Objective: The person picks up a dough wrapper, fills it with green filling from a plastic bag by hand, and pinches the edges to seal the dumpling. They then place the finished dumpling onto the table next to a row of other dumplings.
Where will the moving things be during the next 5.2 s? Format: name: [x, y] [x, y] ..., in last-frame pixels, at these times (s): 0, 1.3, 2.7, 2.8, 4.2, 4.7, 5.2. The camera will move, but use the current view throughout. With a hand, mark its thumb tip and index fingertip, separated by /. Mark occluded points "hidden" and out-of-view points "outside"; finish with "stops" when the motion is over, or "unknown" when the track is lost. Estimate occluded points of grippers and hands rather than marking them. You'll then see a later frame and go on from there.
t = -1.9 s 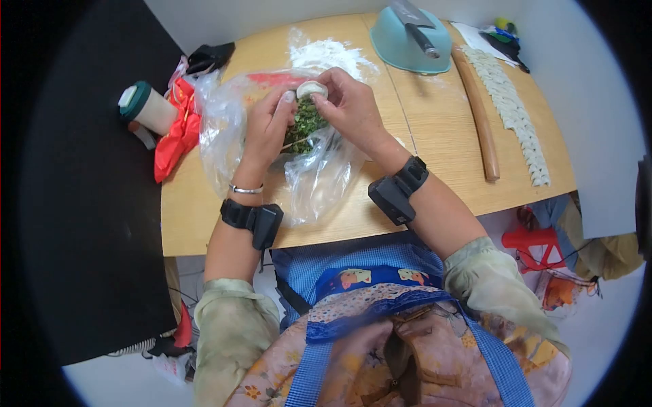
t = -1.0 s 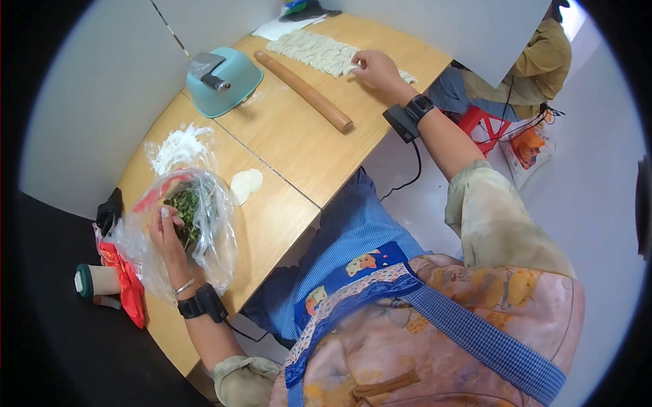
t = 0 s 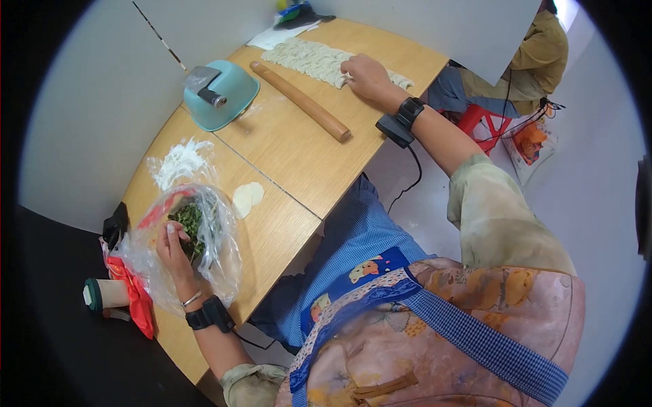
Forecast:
dumpling dough wrapper: [254, 193] hidden hidden hidden [258, 182] [257, 186] [263, 183]
spare round dough wrappers: [242, 201] hidden hidden hidden [252, 205] [246, 208] [263, 208]
left hand: [170, 224]/[180, 227] [176, 219]/[180, 225] [188, 270]/[192, 271] [187, 271]/[191, 273] [260, 204]/[243, 193] [250, 209]/[235, 203] [248, 200]/[235, 189]
right hand: [349, 76]/[346, 73] [239, 206]/[241, 194] [240, 213]/[243, 201] [238, 214]/[242, 203] [256, 181]/[250, 185] [260, 180]/[255, 187] [265, 177]/[260, 183]

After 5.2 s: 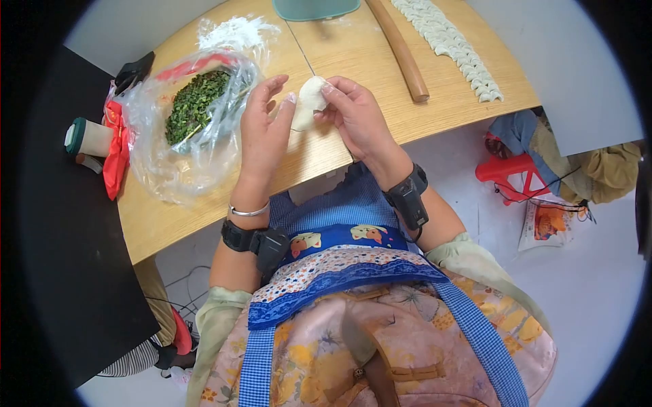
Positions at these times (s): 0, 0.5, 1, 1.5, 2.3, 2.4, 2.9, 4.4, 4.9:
dumpling dough wrapper: [314, 93] [314, 110] [310, 118] [312, 122] [303, 118] [302, 117] [302, 123] hidden [297, 138]
spare round dough wrappers: [303, 116] hidden hidden hidden [285, 112] stops
left hand: [292, 99]/[285, 80] [303, 106]/[301, 102] [297, 101]/[303, 108] [304, 111]/[303, 114] [279, 111]/[292, 117] [285, 115]/[294, 118] [298, 123]/[296, 118] [300, 128]/[295, 120] [289, 128]/[287, 119]
right hand: [327, 86]/[317, 89] [321, 91]/[313, 102] [316, 97]/[312, 106] [312, 106]/[310, 108] [310, 109]/[309, 107] [311, 109]/[309, 108] [308, 110]/[304, 112] [207, 246]/[181, 223] [188, 263]/[163, 239]

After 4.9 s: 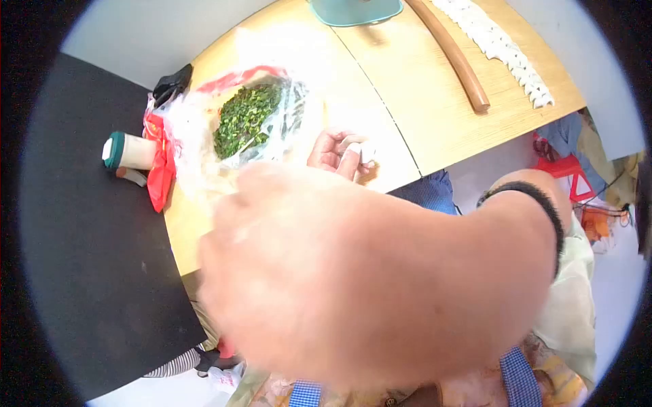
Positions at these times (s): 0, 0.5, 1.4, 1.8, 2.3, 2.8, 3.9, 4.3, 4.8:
dumpling dough wrapper: [364, 154] [266, 156] [237, 103] [246, 103] [249, 103] [243, 100] stops
left hand: [355, 143]/[351, 134] [248, 160]/[263, 138] [215, 101]/[234, 91] [224, 98]/[244, 89] [246, 105]/[252, 87] [242, 108]/[244, 90] [233, 109]/[238, 93] [231, 105]/[238, 92] [226, 102]/[239, 91]
right hand: [268, 308]/[240, 287] [265, 97]/[259, 95] [254, 89]/[252, 83] [249, 96]/[243, 88] [253, 93]/[249, 88] [255, 86]/[245, 82] [256, 87]/[254, 82] [255, 82]/[254, 76] [258, 84]/[244, 78]

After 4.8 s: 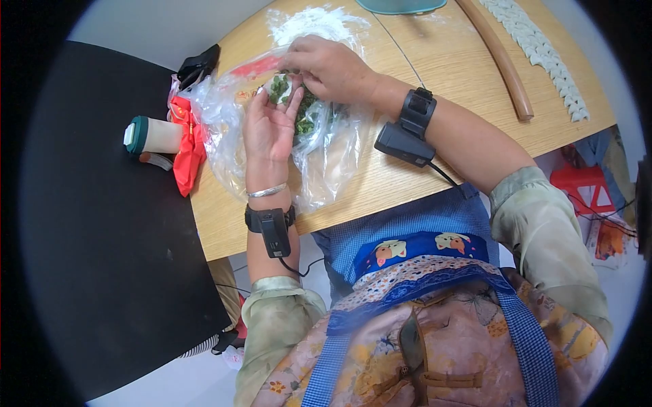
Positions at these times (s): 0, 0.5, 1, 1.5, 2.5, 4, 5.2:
left hand: [264, 88]/[278, 76] [269, 91]/[279, 75] [273, 91]/[280, 76] [262, 90]/[270, 78] [271, 88]/[281, 77] [280, 85]/[286, 73] [271, 88]/[273, 78]
right hand: [302, 70]/[286, 64] [305, 72]/[288, 70] [299, 81]/[289, 76] [302, 90]/[292, 86] [295, 88]/[284, 81] [291, 79]/[289, 70] [287, 93]/[292, 85]

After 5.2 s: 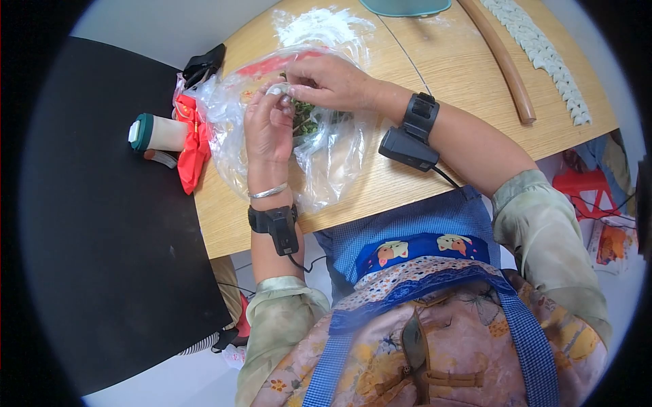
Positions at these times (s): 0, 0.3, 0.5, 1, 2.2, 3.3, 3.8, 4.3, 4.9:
right hand: [292, 94]/[297, 86] [288, 90]/[289, 84] [290, 91]/[291, 84] [291, 92]/[293, 84] [295, 90]/[292, 82] [293, 90]/[294, 80] [292, 87]/[291, 80] [293, 83]/[294, 75] [293, 83]/[287, 73]

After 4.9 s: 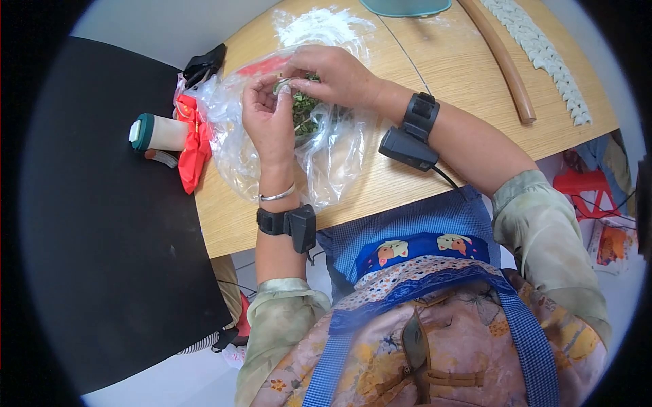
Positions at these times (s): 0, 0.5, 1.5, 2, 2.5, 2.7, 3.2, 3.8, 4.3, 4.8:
left hand: [286, 85]/[273, 75] [290, 85]/[276, 75] [269, 86]/[267, 85] [288, 90]/[286, 84] [293, 85]/[283, 74] [291, 85]/[280, 75] [278, 83]/[276, 76] stops

